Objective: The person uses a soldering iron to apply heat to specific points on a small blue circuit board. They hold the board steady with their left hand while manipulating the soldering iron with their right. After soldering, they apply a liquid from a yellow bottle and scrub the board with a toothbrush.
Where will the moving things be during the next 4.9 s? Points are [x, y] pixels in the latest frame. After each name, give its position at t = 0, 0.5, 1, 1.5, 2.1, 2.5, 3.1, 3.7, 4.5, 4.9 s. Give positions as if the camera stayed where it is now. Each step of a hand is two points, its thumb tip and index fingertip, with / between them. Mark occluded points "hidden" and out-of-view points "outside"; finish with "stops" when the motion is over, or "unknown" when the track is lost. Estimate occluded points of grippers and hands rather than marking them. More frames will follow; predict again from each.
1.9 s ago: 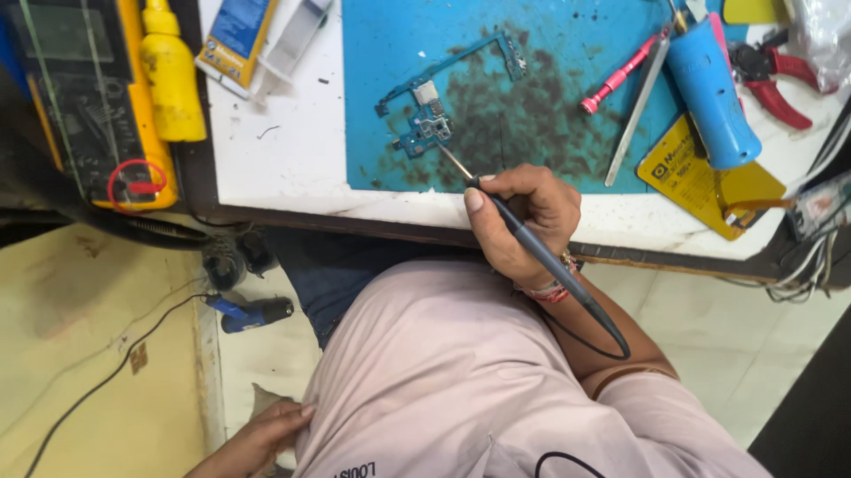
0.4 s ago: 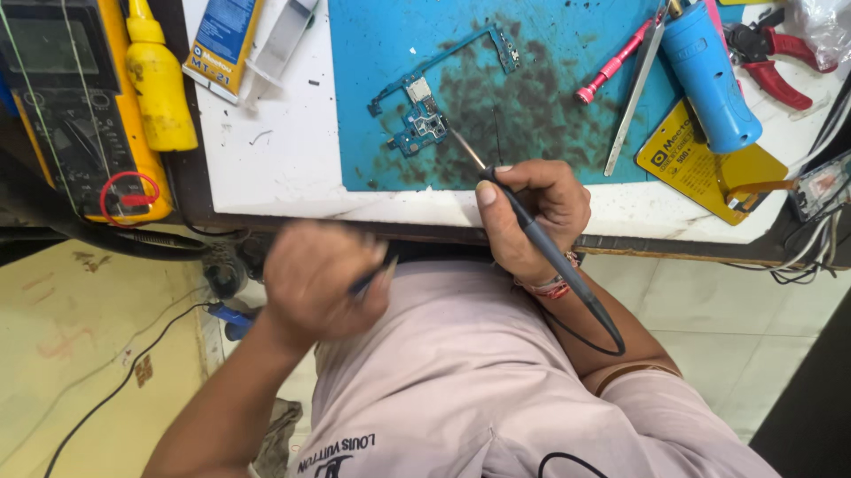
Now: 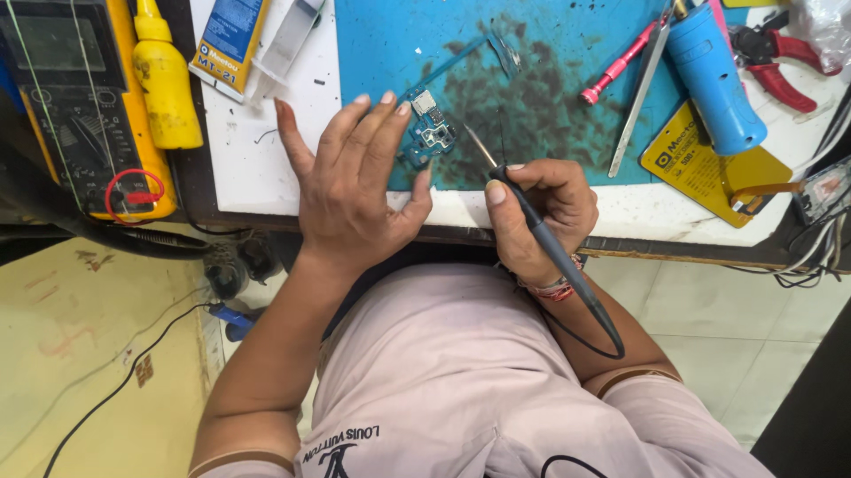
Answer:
dark grey soldering iron: [547, 239] [547, 237] [541, 234] [543, 228] [531, 235] [533, 238] [535, 236] [530, 231] stops
small blue circuit board: [429, 119] [446, 134] [423, 137] [424, 136] [424, 129] [425, 131] [421, 125] stops
left hand: [427, 169]/[403, 105] [439, 190]/[446, 122] [426, 179]/[422, 126] [426, 175]/[419, 132] [423, 171]/[419, 139] [429, 174]/[426, 142] stops
right hand: [498, 187]/[520, 174] [504, 183]/[526, 167] [492, 181]/[510, 170] [487, 180]/[502, 169] [475, 184]/[495, 173] [477, 183]/[493, 174] [476, 180]/[494, 178] stops

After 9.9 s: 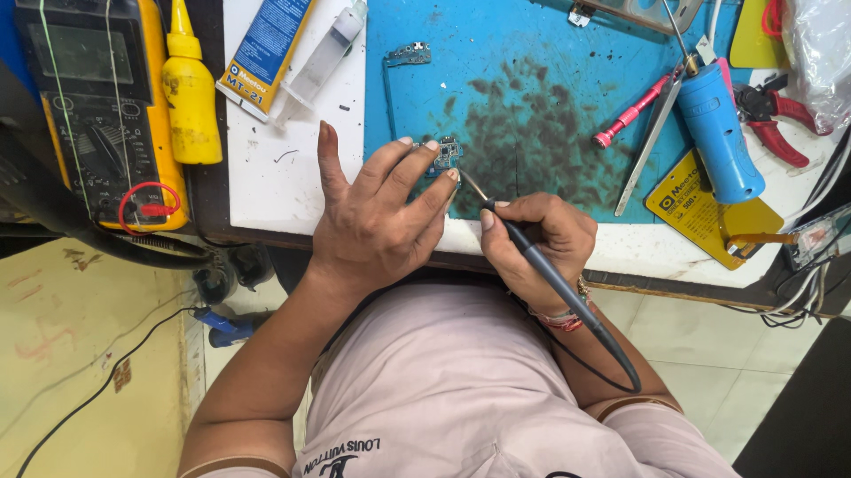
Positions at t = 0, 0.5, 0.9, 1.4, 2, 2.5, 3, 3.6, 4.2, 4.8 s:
dark grey soldering iron: [543, 264] [543, 264] [543, 264] [542, 264] [541, 264] [540, 261] [540, 260] [539, 260] [555, 265] [565, 275]
small blue circuit board: [443, 154] [443, 154] [443, 154] [444, 154] [444, 154] [444, 153] [444, 154] [443, 154] [447, 158] [430, 142]
left hand: [446, 200]/[449, 172] [445, 202]/[450, 173] [447, 201]/[450, 173] [446, 203]/[450, 173] [447, 202]/[451, 172] [447, 202]/[450, 173] [446, 201]/[450, 173] [446, 201]/[450, 173] [425, 206]/[440, 153] [458, 198]/[459, 141]
right hand: [489, 209]/[504, 211] [489, 209]/[504, 212] [488, 209]/[503, 213] [490, 207]/[504, 211] [488, 208]/[505, 211] [488, 209]/[503, 208] [486, 208]/[501, 208] [485, 208]/[501, 207] [507, 209]/[526, 203] [526, 215]/[547, 207]

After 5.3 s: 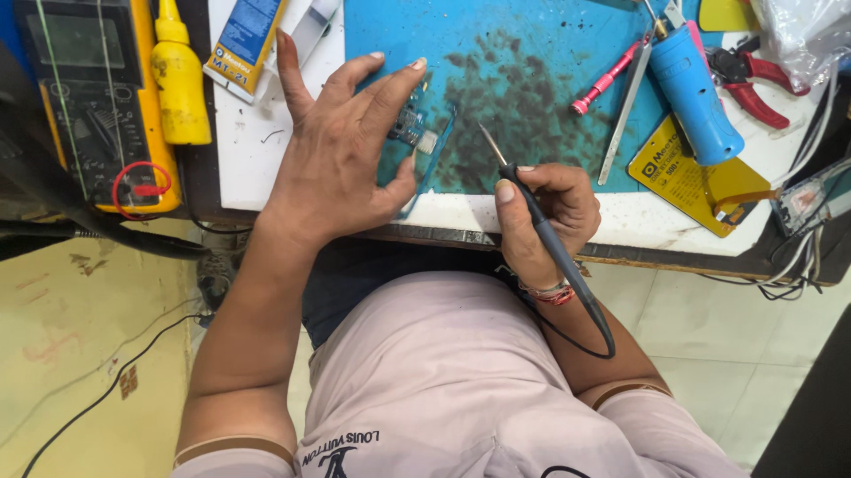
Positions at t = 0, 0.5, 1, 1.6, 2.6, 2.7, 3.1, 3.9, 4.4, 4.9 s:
dark grey soldering iron: [551, 242] [539, 237] [516, 211] [507, 205] stops
small blue circuit board: [412, 130] [442, 132] [437, 124] stops
left hand: [415, 159]/[414, 68] [439, 162]/[417, 94] [405, 164]/[392, 140] [407, 163]/[401, 136] stops
right hand: [509, 184]/[529, 175] [487, 183]/[505, 173] [454, 159]/[470, 154] [449, 159]/[461, 156] [446, 162]/[457, 157] stops

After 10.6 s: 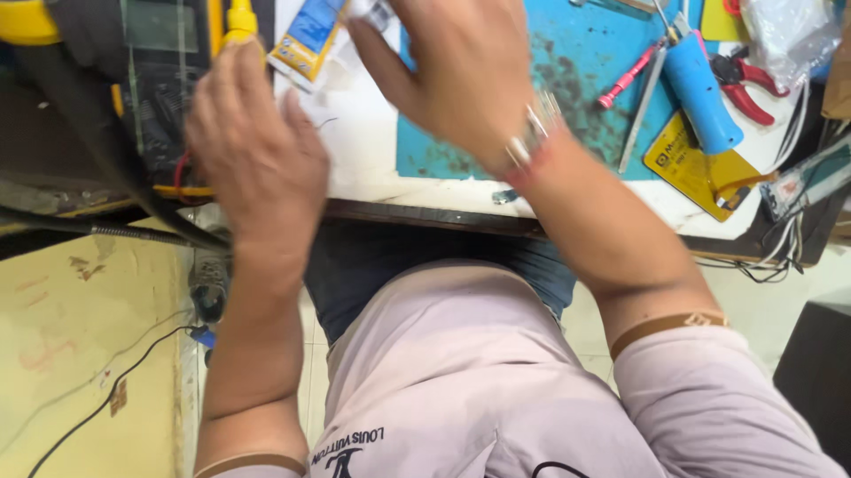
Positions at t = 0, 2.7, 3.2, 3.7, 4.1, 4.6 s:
white and red toothbrush: hidden [584, 123] [597, 106] [503, 133] [479, 102] [545, 81]
right hand: [360, 24]/outside [599, 146]/[583, 123] [615, 137]/[596, 104] [524, 177]/[513, 136] [514, 172]/[487, 124] [548, 114]/[550, 80]

